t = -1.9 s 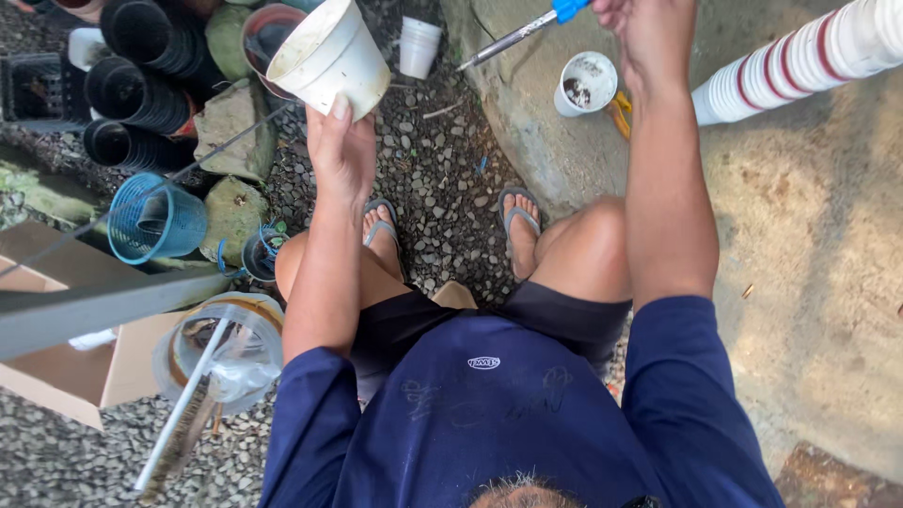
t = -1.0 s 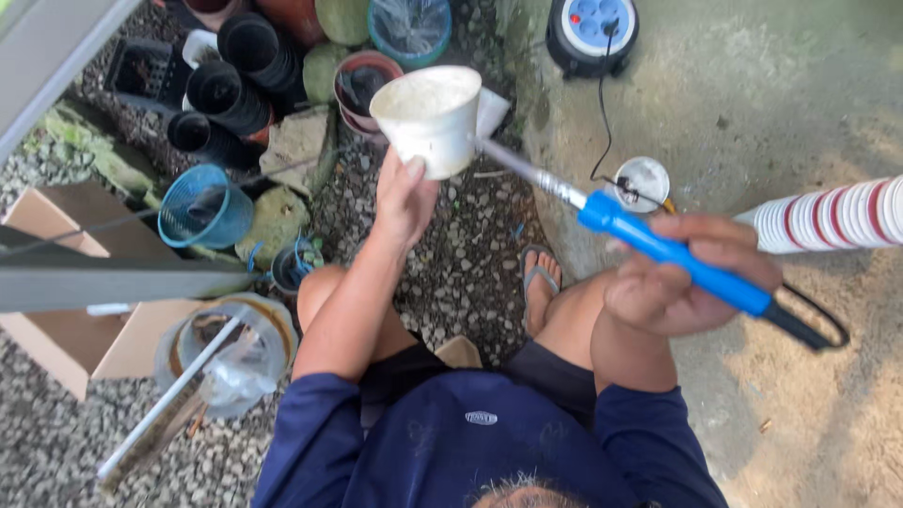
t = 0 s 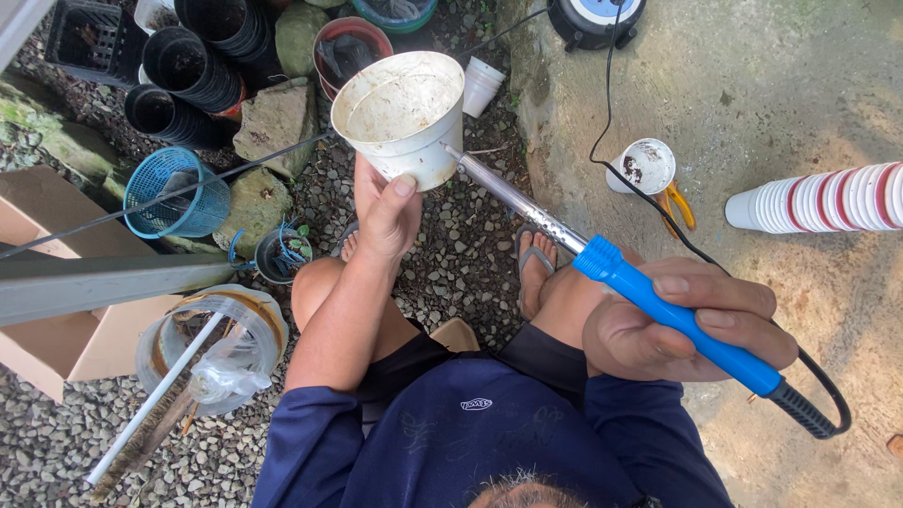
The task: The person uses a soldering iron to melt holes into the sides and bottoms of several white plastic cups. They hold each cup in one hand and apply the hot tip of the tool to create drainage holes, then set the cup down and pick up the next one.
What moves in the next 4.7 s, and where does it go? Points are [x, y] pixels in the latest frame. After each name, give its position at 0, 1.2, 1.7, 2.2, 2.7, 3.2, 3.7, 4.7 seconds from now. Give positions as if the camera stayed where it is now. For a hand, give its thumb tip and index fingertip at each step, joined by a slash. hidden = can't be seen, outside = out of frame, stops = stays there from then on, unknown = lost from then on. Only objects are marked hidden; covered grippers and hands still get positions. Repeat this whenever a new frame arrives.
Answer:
blue-handled soldering iron: [612, 271] [609, 267] [610, 268] [607, 267] [608, 266] [608, 265] [606, 263] [740, 174]
left hand: [406, 182]/[391, 115] [412, 184]/[395, 110] [418, 186]/[389, 110] [423, 183]/[387, 109] [427, 183]/[385, 107] [432, 184]/[385, 107] [433, 182]/[387, 106] [403, 165]/[424, 95]
right hand: [695, 334]/[723, 309] [689, 327]/[716, 308] [689, 333]/[715, 312] [682, 332]/[711, 314] [675, 327]/[710, 312] [673, 324]/[711, 312] [673, 319]/[710, 308] [817, 228]/[837, 223]

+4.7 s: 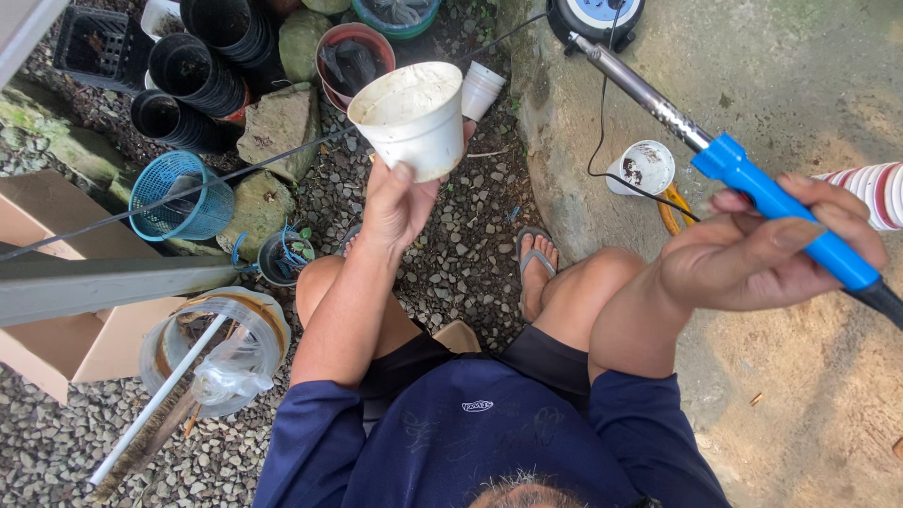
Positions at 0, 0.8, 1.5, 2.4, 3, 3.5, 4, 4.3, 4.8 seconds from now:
cream-white plastic pot: [409, 120] [446, 139] [438, 134] [401, 110] [407, 109] stops
blue-handled soldering iron: [734, 169] [669, 122] [518, 238] [589, 289] [584, 282] [584, 278] stops
left hand: [403, 162]/[423, 94] [430, 193]/[440, 120] [392, 180]/[431, 136] [374, 164]/[407, 105] [383, 166]/[408, 106] [386, 168]/[411, 108] [389, 168]/[410, 106] [392, 167]/[404, 105] [398, 169]/[400, 103]
right hand: [809, 221]/[828, 216] [718, 170]/[737, 161] [551, 292]/[597, 284] [655, 369]/[680, 343] [644, 366]/[661, 337] [645, 357]/[663, 331] [641, 353]/[662, 327] [640, 347]/[665, 324] [639, 345]/[665, 323]

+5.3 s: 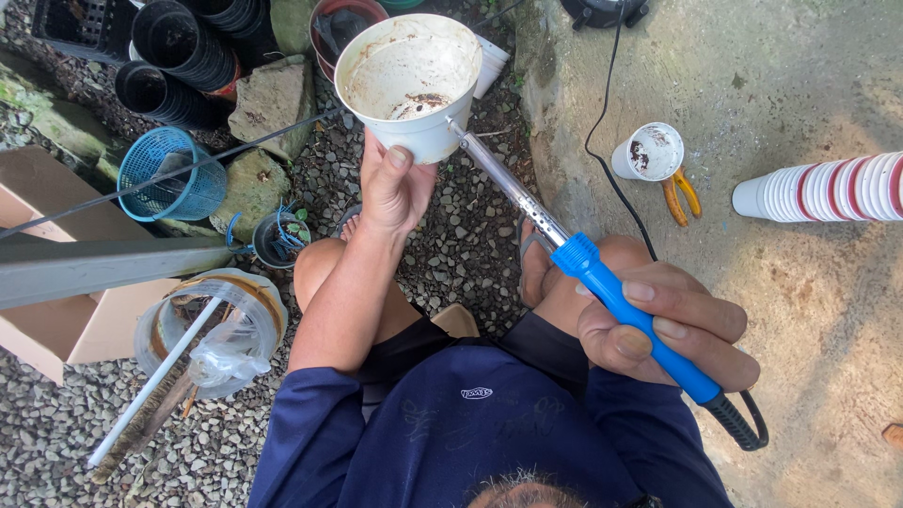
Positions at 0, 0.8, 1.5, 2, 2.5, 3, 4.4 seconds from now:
cream-white plastic pot: [408, 87] [412, 86] [401, 78] [424, 82] [438, 96] [426, 120] [406, 114]
blue-handled soldering iron: [587, 267] [585, 265] [717, 269] [744, 148] [721, 163] [692, 195] [686, 279]
left hand: [398, 154]/[396, 79] [404, 155]/[393, 75] [378, 135]/[390, 70] [388, 126]/[430, 76] [373, 136]/[425, 93] [361, 130]/[440, 98] [350, 138]/[432, 106]
right hand: [644, 347]/[673, 324] [641, 347]/[675, 325] [780, 341]/[821, 328] [805, 202]/[819, 210] [779, 225]/[803, 229] [746, 268]/[773, 257] [756, 362]/[761, 330]

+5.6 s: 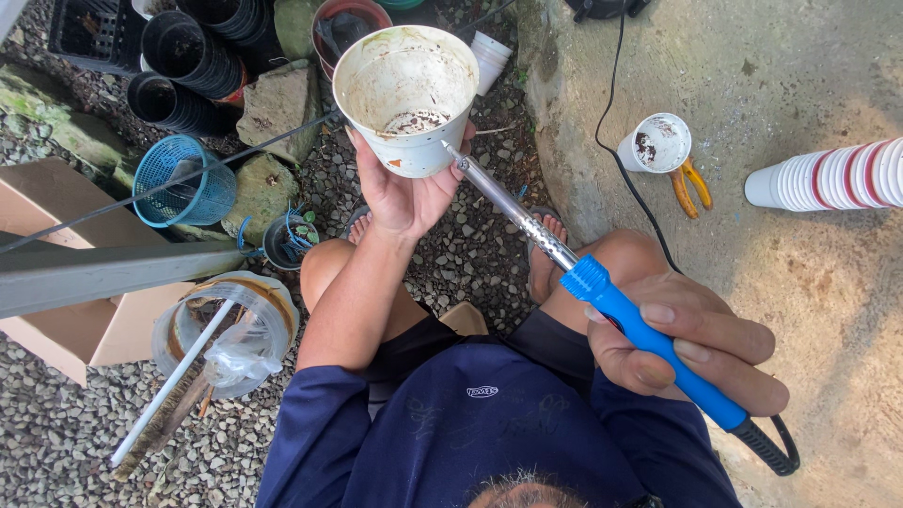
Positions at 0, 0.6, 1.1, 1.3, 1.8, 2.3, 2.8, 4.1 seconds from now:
cream-white plastic pot: [405, 99] [411, 98] [411, 96] [411, 96] [411, 100] [411, 100] [414, 100] [388, 82]
blue-handled soldering iron: [597, 289] [597, 284] [598, 281] [599, 280] [598, 280] [597, 278] [597, 276] [727, 116]
left hand: [351, 134]/[433, 92] [352, 133]/[432, 93] [353, 136]/[429, 85] [354, 136]/[427, 88] [354, 138]/[426, 86] [357, 141]/[425, 88] [358, 138]/[425, 87] [334, 111]/[427, 76]
right hand: [668, 387]/[688, 352] [667, 381]/[683, 342] [666, 374]/[686, 336] [666, 373]/[687, 334] [663, 370]/[688, 337] [665, 370]/[691, 336] [666, 362]/[700, 332] [794, 160]/[803, 161]

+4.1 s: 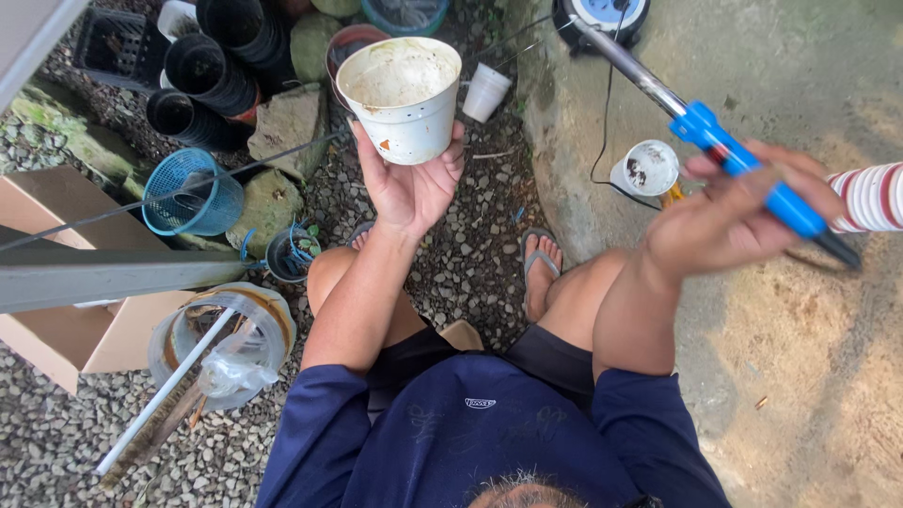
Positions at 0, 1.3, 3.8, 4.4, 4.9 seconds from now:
cream-white plastic pot: [401, 99] [277, 103] [363, 161] [378, 167] [386, 162]
blue-handled soldering iron: [710, 137] [610, 97] hidden [532, 200] [539, 186]
left hand: [348, 123]/[437, 94] [296, 131]/[257, 104] [378, 168]/[339, 159] [389, 184]/[344, 164] [386, 176]/[359, 147]
right hand: [770, 175]/[777, 177] [653, 92]/[668, 86] unknown

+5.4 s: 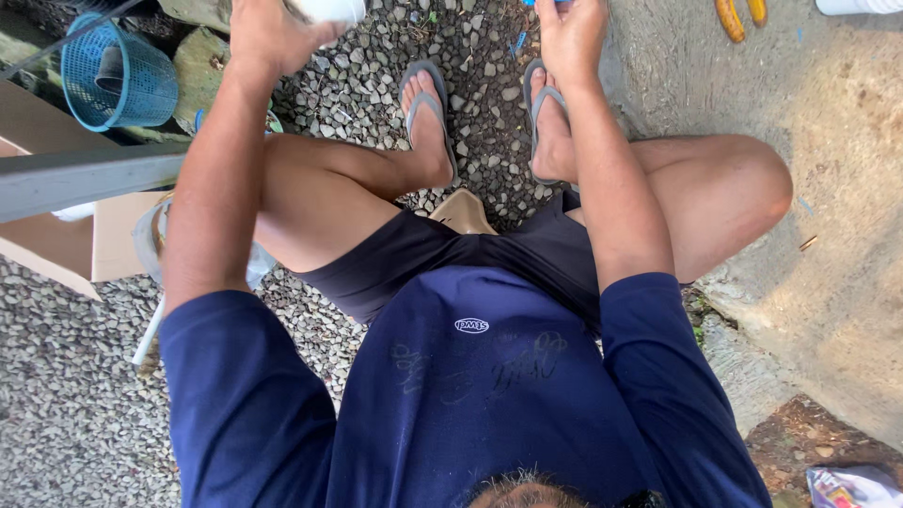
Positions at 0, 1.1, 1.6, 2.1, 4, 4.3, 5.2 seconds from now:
cream-white plastic pot: [330, 10] [104, 158] [37, 190] [224, 10] outside outside outside
blue-handled soldering iron: [533, 3] outside outside outside outside outside [291, 46]
left hand: [335, 26]/outside [94, 184]/[106, 153] [15, 260]/[35, 199] [254, 75]/outside outside [672, 113]/[702, 67] [465, 118]/[457, 95]

